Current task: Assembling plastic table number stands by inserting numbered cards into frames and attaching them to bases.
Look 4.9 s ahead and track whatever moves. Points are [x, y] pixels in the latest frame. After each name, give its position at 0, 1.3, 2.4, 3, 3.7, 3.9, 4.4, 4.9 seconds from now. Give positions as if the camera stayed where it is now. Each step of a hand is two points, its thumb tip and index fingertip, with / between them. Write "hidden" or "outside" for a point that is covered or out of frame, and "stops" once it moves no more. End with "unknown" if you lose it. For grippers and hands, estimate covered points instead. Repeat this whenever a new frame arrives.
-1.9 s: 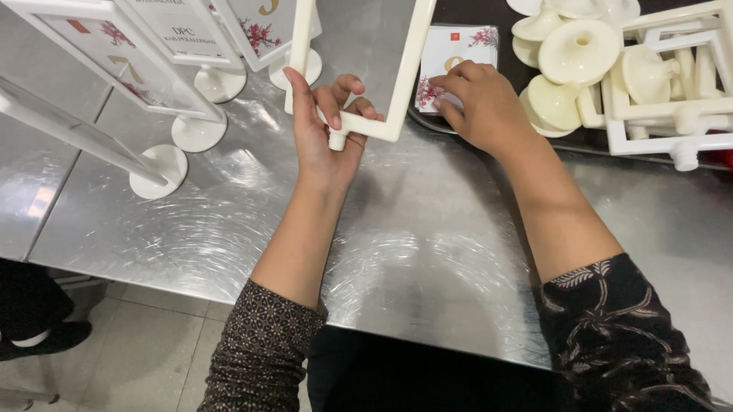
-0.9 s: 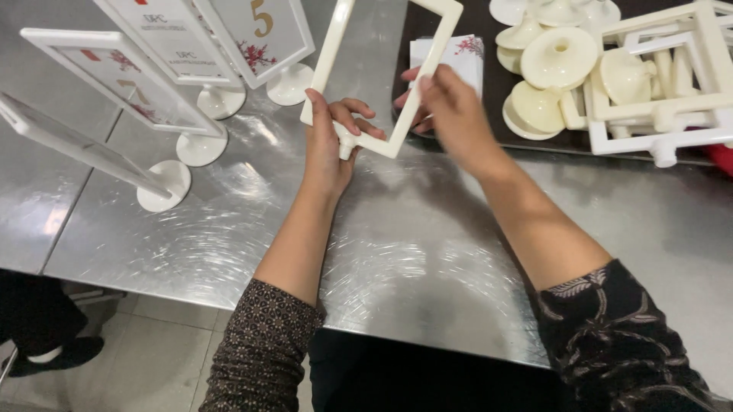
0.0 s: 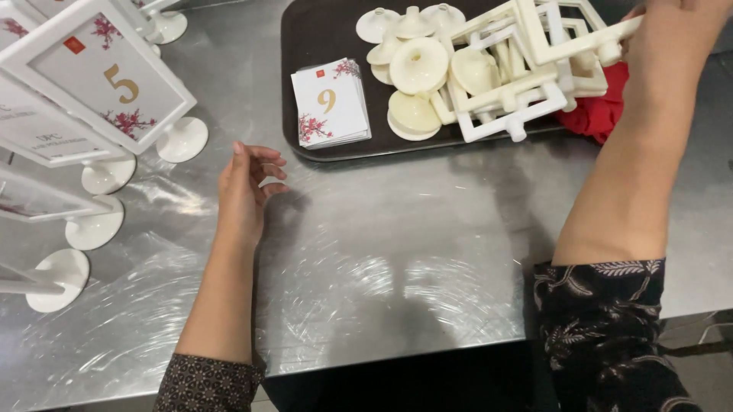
cream plastic frame: [576, 11] hidden [450, 8] hidden hidden hidden hidden hidden
white plastic sign frame: [14, 280] [14, 280] [14, 280] [14, 280] [14, 280] outside [60, 140] [225, 123]
number 2 card: outside outside outside outside outside outside outside [182, 146]
round white stand base: [57, 280] [57, 280] [57, 280] [57, 280] [57, 280] [46, 290] outside [60, 158]
left hand: [237, 144]/[274, 158] [260, 146]/[286, 161] [256, 145]/[280, 157] [162, 146]/[182, 158] [4, 251]/outside [10, 256]/outside [97, 212]/[8, 189] [145, 172]/[165, 140]

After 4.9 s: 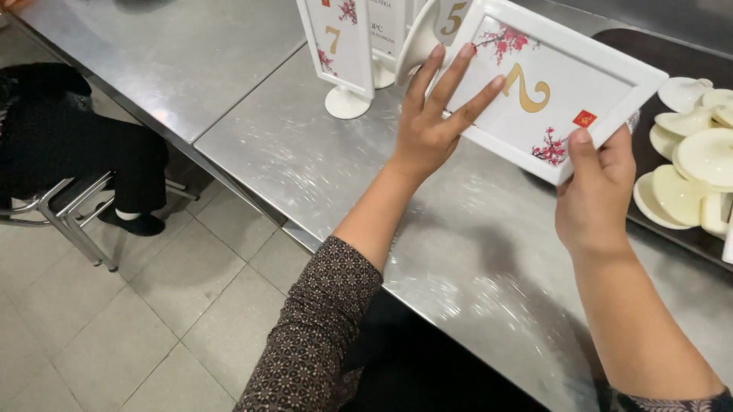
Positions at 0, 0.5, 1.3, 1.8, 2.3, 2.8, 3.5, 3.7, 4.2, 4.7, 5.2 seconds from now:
white plastic sign frame: [544, 92] [605, 88] [589, 155] [580, 151] [581, 149] [575, 149] [573, 148] [571, 147] [573, 146] [583, 157] [575, 156]
number 2 card: [533, 88] [596, 87] [576, 161] [561, 157] [566, 147] [565, 139] [574, 122] [584, 114] [595, 110] [623, 119] [623, 121]
round white stand base: [419, 44] [486, 55] [520, 215] [514, 208] stops
left hand: [452, 88]/[497, 76] [502, 127]/[509, 96] [526, 188]/[535, 180] [522, 184]/[525, 177] [525, 177]/[530, 172] [524, 170]/[530, 167] [522, 157]/[532, 149] [521, 151]/[534, 144] [521, 150]/[527, 160] [527, 193]/[547, 180] [524, 202]/[541, 181]
right hand: [579, 129]/[591, 102] [661, 115]/[670, 91] [634, 127]/[643, 104] [634, 126]/[651, 119] [631, 134]/[660, 123] [619, 132]/[645, 102] [617, 134]/[650, 103] [617, 134]/[662, 102] [708, 114]/outside [730, 96]/outside [699, 101]/[712, 102]

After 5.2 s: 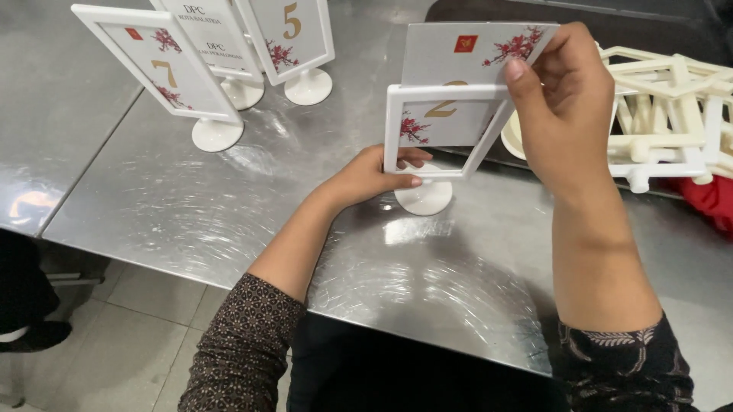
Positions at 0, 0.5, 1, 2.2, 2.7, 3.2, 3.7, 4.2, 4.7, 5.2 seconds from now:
white plastic sign frame: [443, 129] [480, 100] [463, 83] [292, 60] [308, 70] [341, 70] [347, 74] [364, 78] [362, 73] [422, 69]
number 2 card: [456, 95] [528, 59] [522, 55] [417, 128] [419, 127] [500, 72] [455, 91] [446, 99] [449, 96] [452, 92]
round white stand base: [424, 191] [419, 179] [375, 134] [345, 118] [352, 121] [345, 120] [348, 121] [348, 124] [346, 121] [339, 119]
left hand: [419, 184]/[429, 158] [418, 194]/[420, 159] [393, 136]/[367, 86] [323, 111]/[350, 78] [333, 114]/[360, 82] [330, 107]/[359, 80] [333, 109]/[363, 85] [335, 113]/[356, 83] [335, 109]/[355, 80] [334, 110]/[340, 81]
right hand: [512, 58]/[524, 56] [599, 45]/[601, 44] [572, 68]/[563, 63] [448, 117]/[446, 104] [445, 132]/[455, 138] [531, 77]/[562, 51] [482, 85]/[506, 47] [469, 101]/[490, 71] [434, 123]/[460, 92] [464, 89]/[472, 99]

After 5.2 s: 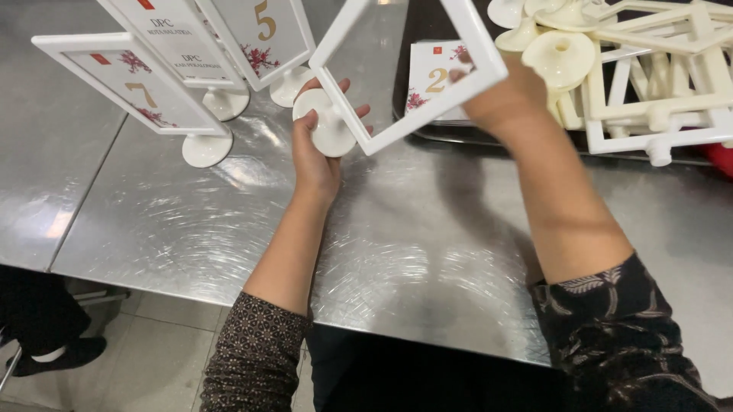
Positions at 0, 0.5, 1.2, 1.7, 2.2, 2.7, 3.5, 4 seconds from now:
white plastic sign frame: [407, 57] [416, 94] [383, 123] [414, 101] [405, 75] [435, 99] [438, 81] [525, 102]
round white stand base: [324, 121] [314, 114] [322, 122] [302, 116] [290, 114] [335, 128] [312, 118] [314, 105]
left hand: [318, 113]/[321, 80] [323, 118]/[312, 80] [312, 101]/[328, 81] [308, 114]/[297, 81] [298, 121]/[276, 81] [322, 103]/[346, 91] [307, 112]/[302, 78] [283, 90]/[309, 84]
right hand: [455, 72]/[466, 81] [493, 7]/[471, 63] [421, 120]/[458, 149] [457, 80]/[464, 66] [455, 88]/[458, 51] [518, 44]/[490, 52] [498, 50]/outside [560, 52]/[553, 54]

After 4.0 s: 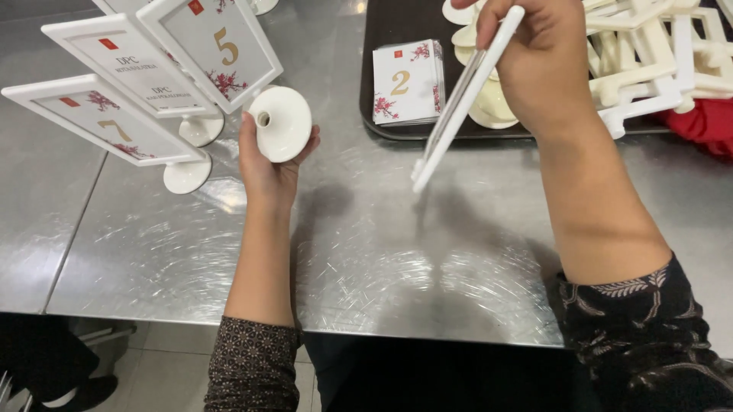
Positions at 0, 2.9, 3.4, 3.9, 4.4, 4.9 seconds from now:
white plastic sign frame: [467, 97] [597, 26] stops
round white stand base: [279, 124] [343, 141] [354, 151] [382, 120] [493, 88] [491, 88]
left hand: [246, 114]/[273, 104] [314, 122]/[336, 120] [323, 124]/[358, 127] [304, 121]/[354, 125] [185, 139]/[191, 139] [208, 125]/[132, 144]
right hand: [493, 47]/[484, 50] [407, 91]/[410, 39] [339, 191]/[335, 127] [368, 151]/[380, 89] [468, 98]/[509, 60] [463, 104]/[500, 55]

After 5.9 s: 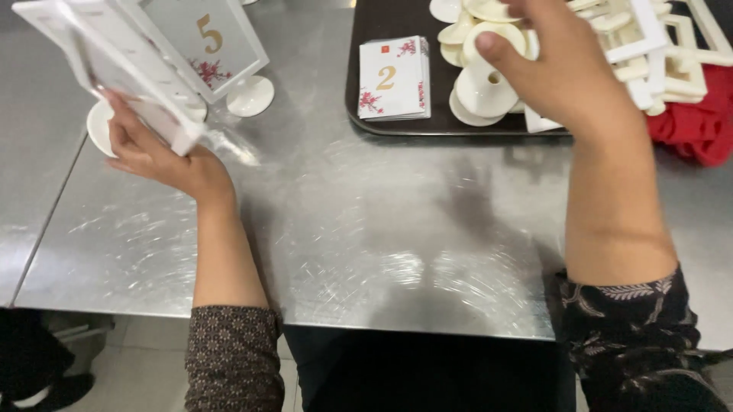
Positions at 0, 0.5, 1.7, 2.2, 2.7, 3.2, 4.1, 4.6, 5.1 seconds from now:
white frame with number 7 card: [114, 69] [360, 114] [407, 110] [387, 114] [355, 81] [368, 86] [392, 90] [455, 61] [410, 112]
round white stand base: [107, 128] [265, 84] [308, 149] [311, 143] [248, 137] [267, 135] [289, 139] [278, 136] [326, 161]
left hand: [162, 117]/[118, 108] [320, 106]/[307, 80] [329, 159]/[306, 120] [298, 114]/[319, 98] [272, 143]/[239, 108] [283, 139]/[256, 103] [280, 120]/[305, 105] [267, 120]/[297, 109] [312, 137]/[339, 143]
right hand: [481, 38]/[494, 2] [411, 91]/[405, 62] [463, 36]/[471, 78] [448, 95]/[458, 92] [434, 56]/[425, 33] [419, 89]/[416, 57] [454, 41]/[439, 45] [512, 34]/[510, 43] [433, 71]/[431, 23]

